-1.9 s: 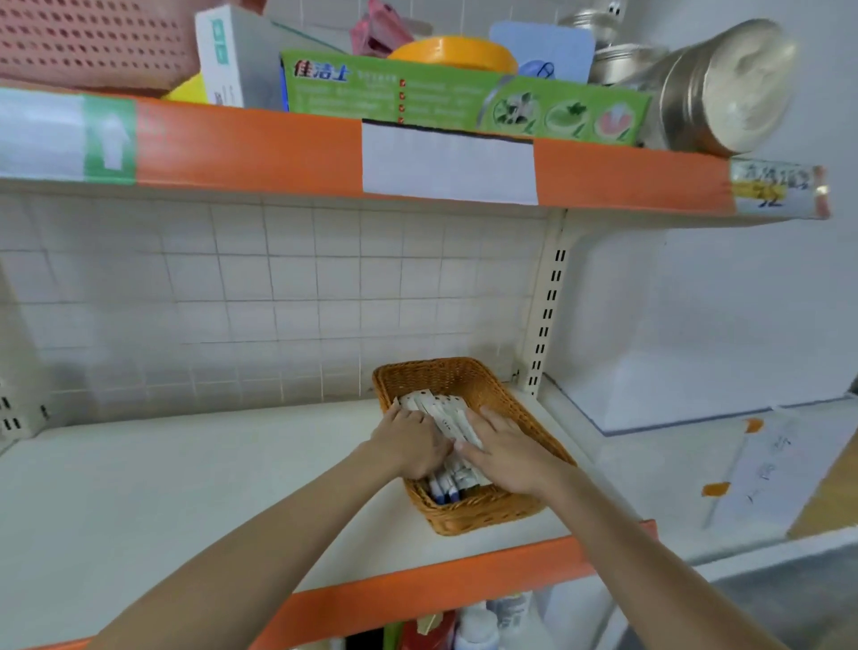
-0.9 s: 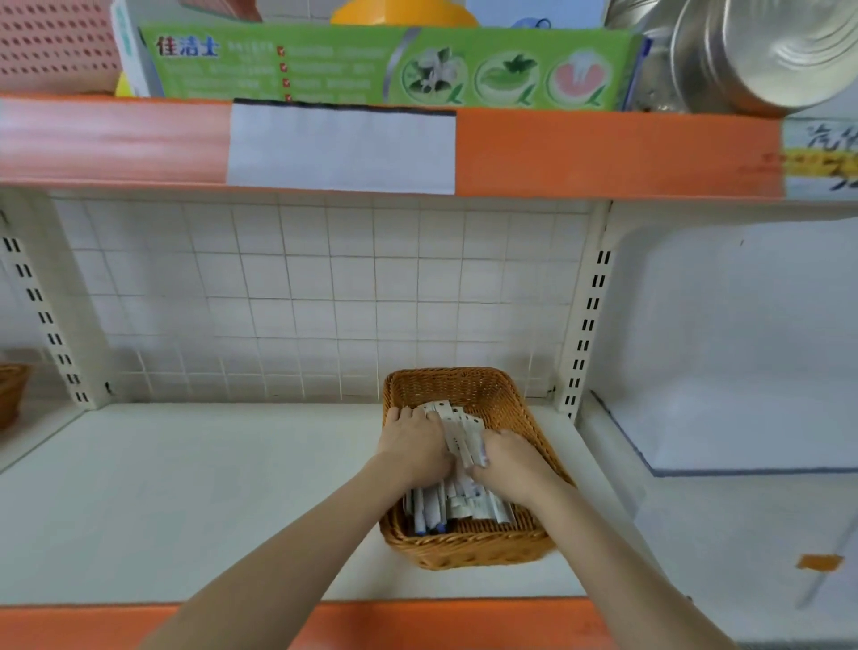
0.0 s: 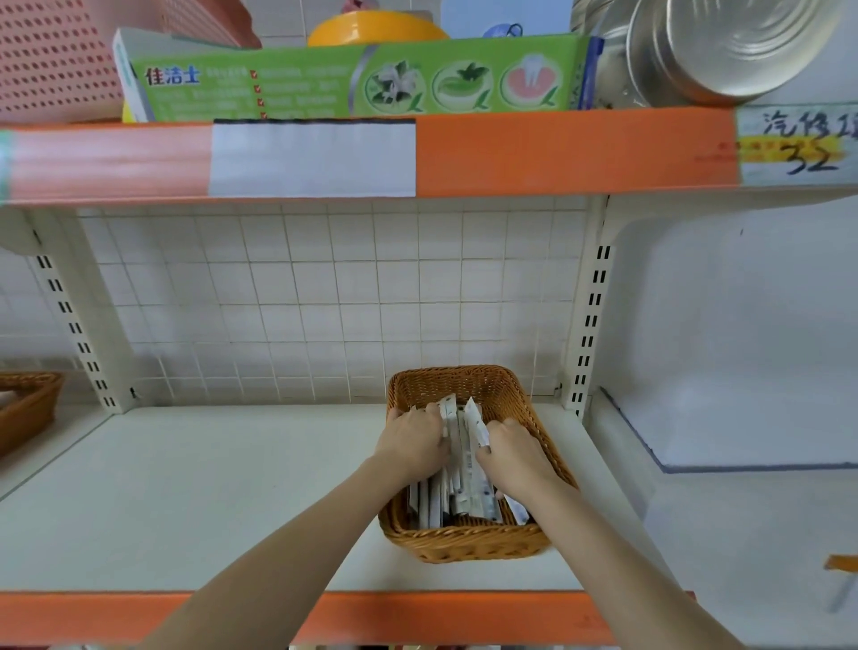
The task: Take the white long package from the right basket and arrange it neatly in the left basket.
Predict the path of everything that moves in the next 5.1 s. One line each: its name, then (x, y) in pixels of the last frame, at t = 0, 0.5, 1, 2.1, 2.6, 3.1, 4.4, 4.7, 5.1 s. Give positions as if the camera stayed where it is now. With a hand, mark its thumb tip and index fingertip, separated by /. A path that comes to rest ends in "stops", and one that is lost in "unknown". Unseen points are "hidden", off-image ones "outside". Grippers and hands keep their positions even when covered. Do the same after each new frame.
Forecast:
long white package: hidden (453, 448) (442, 406) outside outside outside outside outside outside
long white package: (479, 432) (479, 437) (461, 409) hidden hidden outside outside outside outside
left hand: (450, 429)/(434, 419) (450, 422)/(435, 419) (441, 382)/(430, 385) outside outside outside outside outside outside
right hand: (481, 440)/(486, 446) (480, 440)/(482, 432) (455, 415)/(454, 398) outside outside outside outside outside outside

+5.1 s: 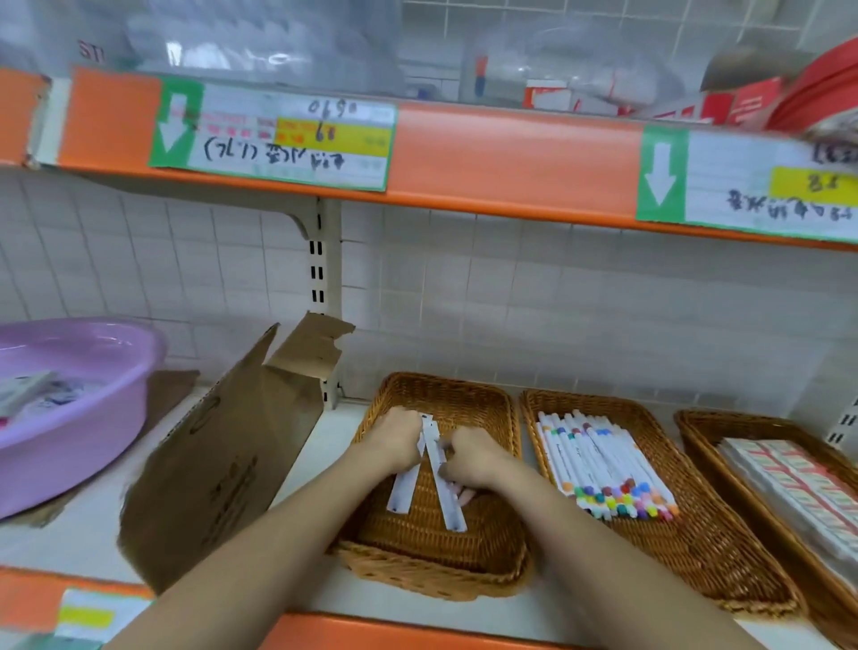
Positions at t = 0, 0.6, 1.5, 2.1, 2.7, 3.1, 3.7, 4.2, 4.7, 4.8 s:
long white package: (408, 474) (433, 470) (411, 467) stops
left hand: (413, 446)/(411, 435) (464, 467)/(447, 471) outside outside outside outside outside outside outside outside
right hand: (454, 469)/(445, 460) (489, 494)/(478, 464) outside outside outside outside outside outside outside outside

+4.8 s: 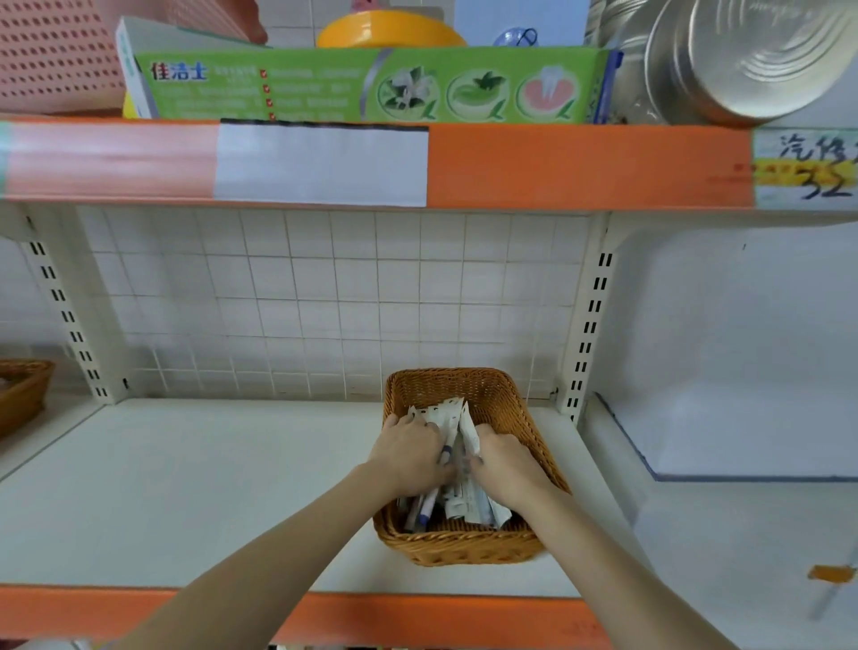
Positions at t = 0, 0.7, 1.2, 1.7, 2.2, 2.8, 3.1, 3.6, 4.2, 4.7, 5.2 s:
long white package: (449, 436) (417, 398) (56, 553) outside outside outside outside outside outside outside outside
long white package: (472, 442) (434, 403) (155, 508) outside outside outside outside outside outside outside outside
left hand: (454, 453)/(428, 444) (419, 392)/(412, 398) (84, 497)/(61, 518) outside outside outside outside outside outside outside outside
right hand: (473, 449)/(478, 435) (428, 410)/(427, 391) (133, 512)/(154, 470) outside outside outside outside outside outside outside outside

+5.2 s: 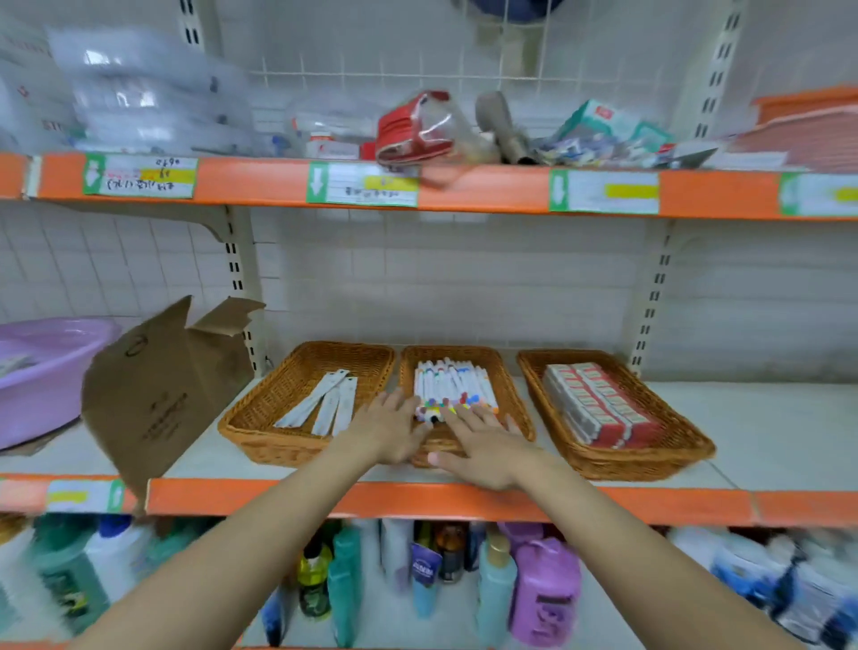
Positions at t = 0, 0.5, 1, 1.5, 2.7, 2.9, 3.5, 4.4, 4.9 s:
left hand: (431, 420)/(415, 391) (636, 477)/(600, 423) (745, 436)/(706, 394) outside/(840, 416) outside outside outside outside outside
right hand: (430, 453)/(442, 403) (625, 502)/(631, 438) (749, 457)/(753, 408) outside outside outside outside outside outside

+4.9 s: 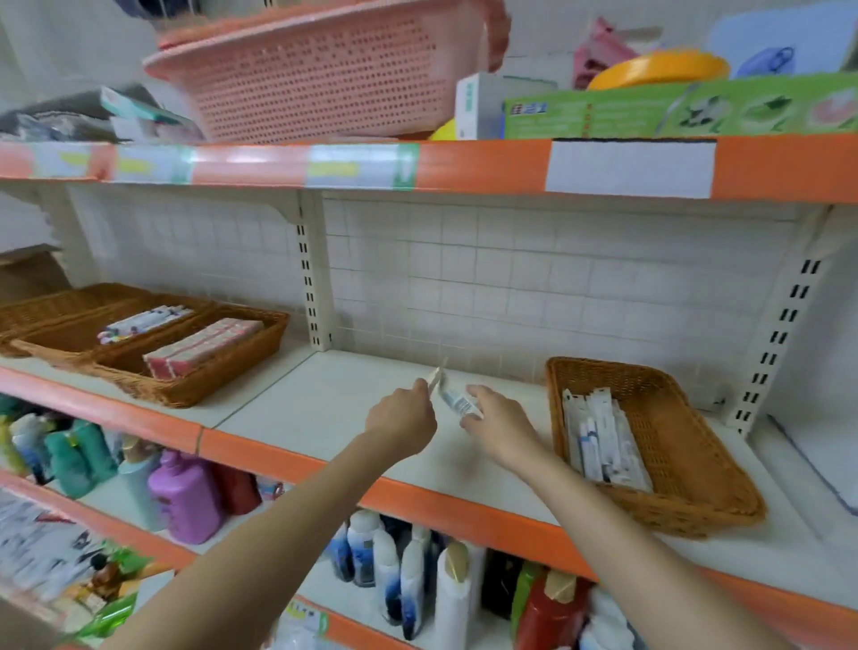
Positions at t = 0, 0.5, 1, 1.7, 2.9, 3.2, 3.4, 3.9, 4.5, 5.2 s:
long white package: (432, 385) (222, 399) hidden hidden (27, 298) (38, 308) (55, 314) (44, 321) (31, 317) (31, 317)
long white package: (463, 405) (251, 422) (182, 343) (53, 333) (74, 303) (71, 304) (77, 315) (74, 322) stops
left hand: (421, 397)/(418, 398) (215, 402)/(208, 418) (138, 352)/(133, 365) (20, 333)/(8, 352) (38, 295)/(17, 306) (58, 307)/(28, 312) (65, 314)/(67, 310) (65, 313)/(75, 310) (30, 331)/(59, 316) (49, 359)/(94, 333)
right hand: (466, 413)/(468, 383) (245, 439)/(246, 435) (177, 360)/(186, 353) (45, 333)/(51, 355) (60, 300)/(73, 307) (57, 303)/(70, 304) (62, 307)/(81, 304) (58, 313)/(85, 317) outside/(38, 322) (25, 376)/(91, 350)

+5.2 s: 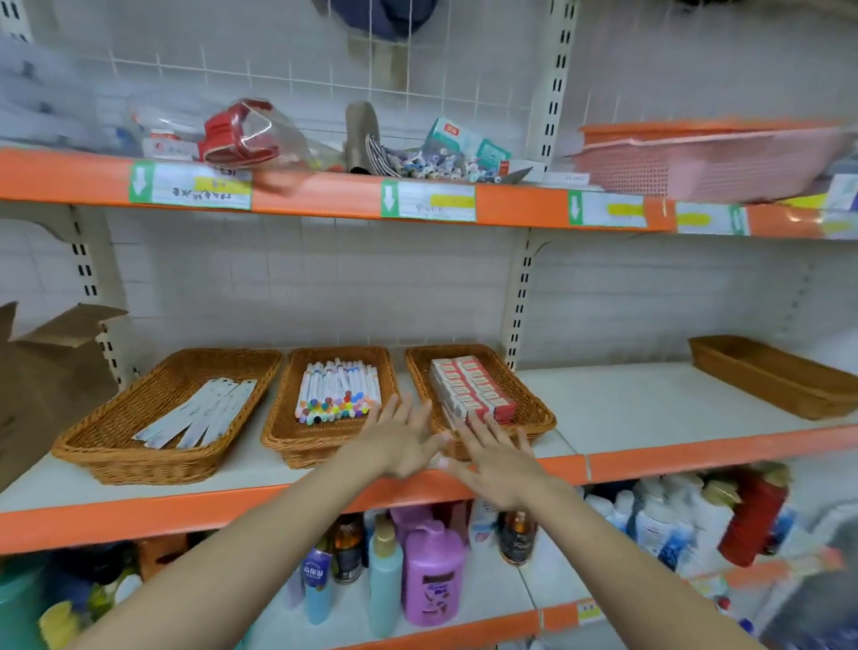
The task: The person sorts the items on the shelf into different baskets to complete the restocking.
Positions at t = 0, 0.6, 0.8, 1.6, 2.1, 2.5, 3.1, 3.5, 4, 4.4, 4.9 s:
long white package: hidden hidden hidden hidden hidden hidden (757, 361) (758, 362) (776, 345) (768, 346) (707, 372)
long white package: hidden hidden hidden hidden hidden hidden (778, 377) (780, 375) (792, 355) (787, 353) (742, 390)
left hand: (449, 432)/(429, 396) (630, 435)/(604, 399) (698, 438)/(661, 403) (798, 379)/(761, 356) (803, 368)/(766, 350) (779, 366)/(750, 362) (773, 372)/(752, 371) (771, 373)/(757, 374) (778, 351)/(773, 352) (771, 357)/(762, 355) (705, 376)/(707, 400)
right hand: (439, 459)/(458, 413) (620, 456)/(626, 415) (697, 455)/(695, 412) (804, 389)/(797, 366) (816, 371)/(799, 357) (797, 374)/(776, 365) (785, 389)/(782, 388) (788, 383)/(787, 384) (797, 356)/(800, 365) (794, 355)/(782, 354) (738, 386)/(743, 392)

